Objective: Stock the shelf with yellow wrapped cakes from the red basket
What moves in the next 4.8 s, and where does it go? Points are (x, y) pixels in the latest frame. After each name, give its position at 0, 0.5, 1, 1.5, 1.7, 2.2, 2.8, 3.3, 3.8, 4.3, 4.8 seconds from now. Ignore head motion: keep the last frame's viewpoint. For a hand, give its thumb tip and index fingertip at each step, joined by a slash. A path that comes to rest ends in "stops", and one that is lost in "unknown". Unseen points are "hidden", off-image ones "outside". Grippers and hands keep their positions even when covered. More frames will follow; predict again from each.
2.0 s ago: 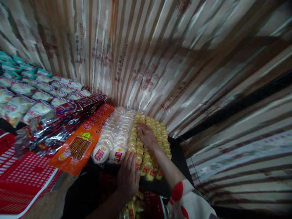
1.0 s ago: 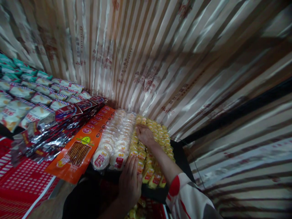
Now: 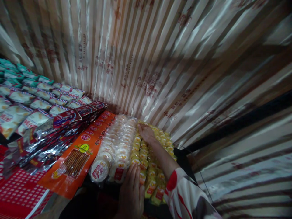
yellow wrapped cake: (142, 177) (143, 177) (143, 178) (143, 177) (142, 177) (142, 174) (142, 174) (139, 179) (141, 174) (142, 170) (141, 169)
left hand: (139, 184)/(140, 169) (138, 183)/(141, 168) (137, 183)/(140, 168) (139, 183)/(140, 168) (139, 183)/(140, 168) (140, 184)/(140, 168) (140, 184)/(140, 169) (137, 192)/(139, 183) (138, 183)/(139, 181) (138, 180)/(141, 179) (138, 180)/(142, 176)
right hand: (139, 125)/(138, 127) (139, 126)/(138, 126) (138, 123)/(138, 123) (139, 124)/(140, 121) (138, 127)/(139, 123) (140, 138)/(138, 134) (144, 154)/(140, 149) (155, 173)/(151, 169) (154, 173)/(150, 169) (151, 171)/(147, 163) (146, 163)/(142, 153)

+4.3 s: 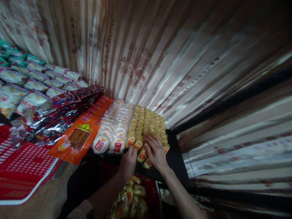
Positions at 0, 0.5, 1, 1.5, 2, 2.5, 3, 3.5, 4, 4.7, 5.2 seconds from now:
right hand: (146, 144)/(142, 138) (142, 138)/(139, 131) (140, 134)/(140, 127) (140, 131)/(140, 125) (140, 127)/(140, 122) (143, 122)/(142, 119) (144, 122)/(142, 119) (143, 121)/(141, 117) (142, 117)/(141, 116) (143, 115)/(143, 114) (143, 113)/(143, 113)

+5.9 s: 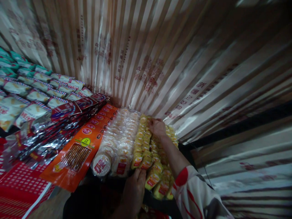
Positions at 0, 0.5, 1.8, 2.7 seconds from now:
left hand: (142, 175)/(148, 171) (141, 176)/(147, 170) (142, 179)/(146, 171) (150, 182)/(151, 177)
right hand: (150, 122)/(150, 122) (158, 131)/(156, 128) (154, 181)/(160, 169) (157, 179)/(160, 167)

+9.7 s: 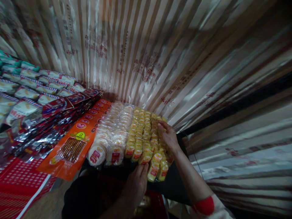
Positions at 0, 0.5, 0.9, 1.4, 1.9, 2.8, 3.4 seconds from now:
yellow wrapped cake: (153, 171) (154, 169) (153, 166) (152, 163) (152, 161) stops
yellow wrapped cake: (163, 172) (163, 172) (162, 170) (161, 167) (162, 167) (164, 174) (165, 179)
left hand: (143, 173)/(149, 164) (149, 180)/(148, 165) (146, 174)/(149, 166) (148, 170)/(149, 164) (156, 184)/(157, 176) (153, 177)/(156, 172) (153, 174)/(156, 171)
right hand: (159, 124)/(157, 121) (159, 176)/(163, 161) (158, 173)/(162, 161) (157, 168)/(159, 157) (158, 166)/(160, 156) (161, 156)/(158, 148) (160, 149)/(157, 142)

